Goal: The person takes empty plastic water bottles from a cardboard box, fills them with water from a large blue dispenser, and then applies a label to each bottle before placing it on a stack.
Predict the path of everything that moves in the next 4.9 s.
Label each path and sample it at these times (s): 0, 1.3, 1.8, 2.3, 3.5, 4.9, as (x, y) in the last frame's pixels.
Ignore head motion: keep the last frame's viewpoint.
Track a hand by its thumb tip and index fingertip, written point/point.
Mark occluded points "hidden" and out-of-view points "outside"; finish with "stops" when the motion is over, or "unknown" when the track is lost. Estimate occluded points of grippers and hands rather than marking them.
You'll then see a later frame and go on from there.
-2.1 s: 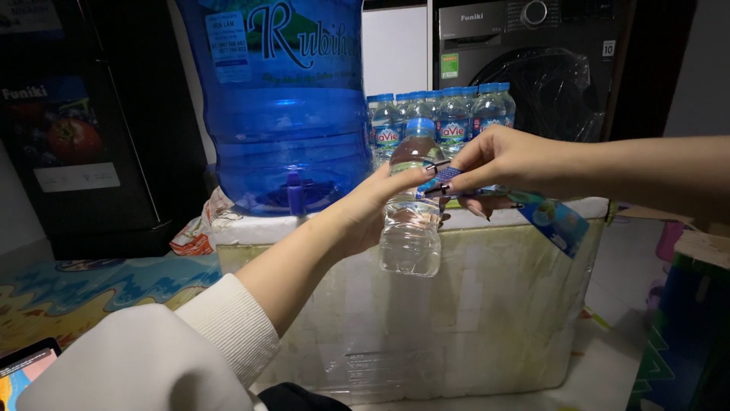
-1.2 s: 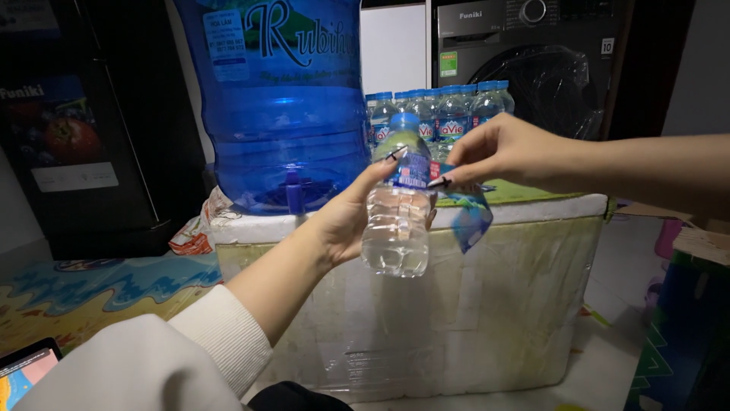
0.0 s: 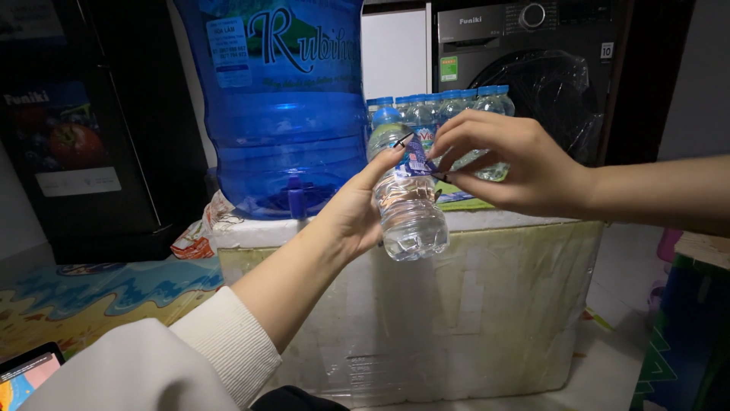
small clear water bottle with blue cap: (404, 185) (438, 155) (445, 165) (445, 166) (438, 178) (422, 182)
blue LaVie bottle label: (417, 161) (434, 161) (438, 169) (412, 172) (429, 162) (421, 173)
left hand: (398, 153)/(412, 151) (465, 120)/(418, 123) (454, 135)/(454, 158) (375, 178)/(374, 182) (430, 133)/(429, 116) (431, 141)/(391, 108)
right hand: (455, 182)/(436, 160) (456, 159)/(439, 169) (460, 159)/(451, 173) (459, 155)/(444, 173) (452, 162)/(438, 177) (440, 192)/(431, 192)

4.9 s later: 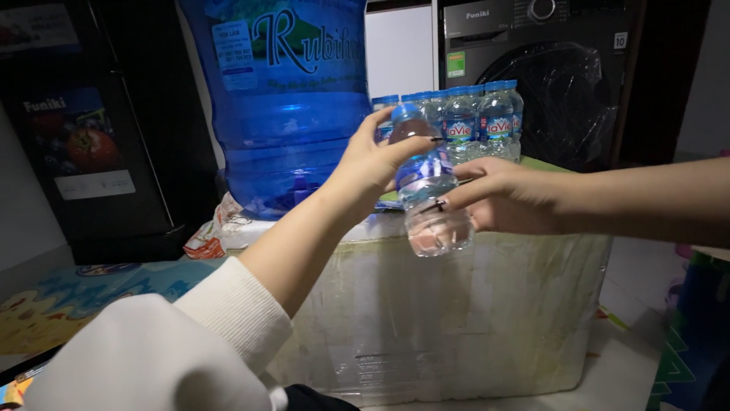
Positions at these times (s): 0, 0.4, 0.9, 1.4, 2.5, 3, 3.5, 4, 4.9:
small clear water bottle with blue cap: (425, 183) (425, 183) (424, 185) (426, 187) (426, 187) (441, 175) (468, 163) (549, 132) (551, 105)
blue LaVie bottle label: (424, 174) (420, 175) (418, 183) (420, 185) (421, 178) (430, 154) (457, 139) (543, 119) (555, 99)
left hand: (433, 141)/(394, 108) (427, 146)/(391, 108) (443, 159)/(397, 108) (448, 158)/(401, 111) (432, 132)/(396, 112) (381, 145)/(435, 159) (438, 156)/(482, 133) (579, 111)/(520, 115) (578, 106)/(536, 101)
right hand: (445, 192)/(436, 192) (432, 172)/(424, 194) (437, 179)/(432, 191) (439, 183)/(435, 195) (435, 190)/(429, 195) (467, 154)/(440, 171) (495, 132)/(455, 158) (610, 128)/(570, 156) (556, 129)/(565, 97)

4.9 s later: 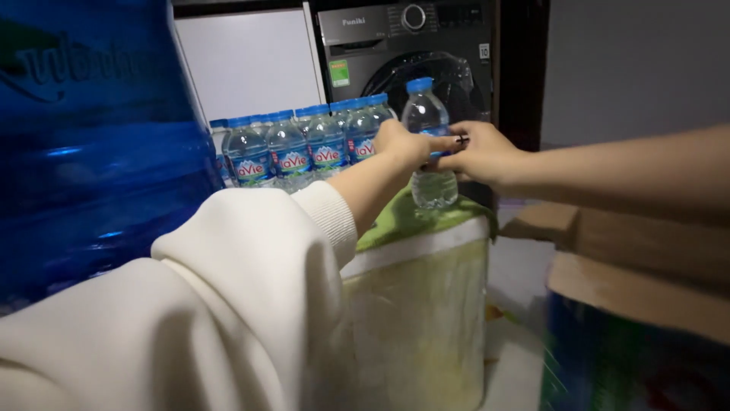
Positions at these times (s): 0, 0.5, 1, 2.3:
small clear water bottle with blue cap: (429, 145) (431, 151) (428, 158) (422, 159)
blue LaVie bottle label: (432, 139) (435, 148) (432, 158) (424, 159)
left hand: (453, 147)/(416, 141) (437, 161)/(422, 154) (435, 159)/(433, 165) (405, 174)/(397, 178)
right hand: (437, 170)/(441, 136) (445, 172)/(439, 143) (434, 176)/(430, 148) (430, 185)/(430, 156)

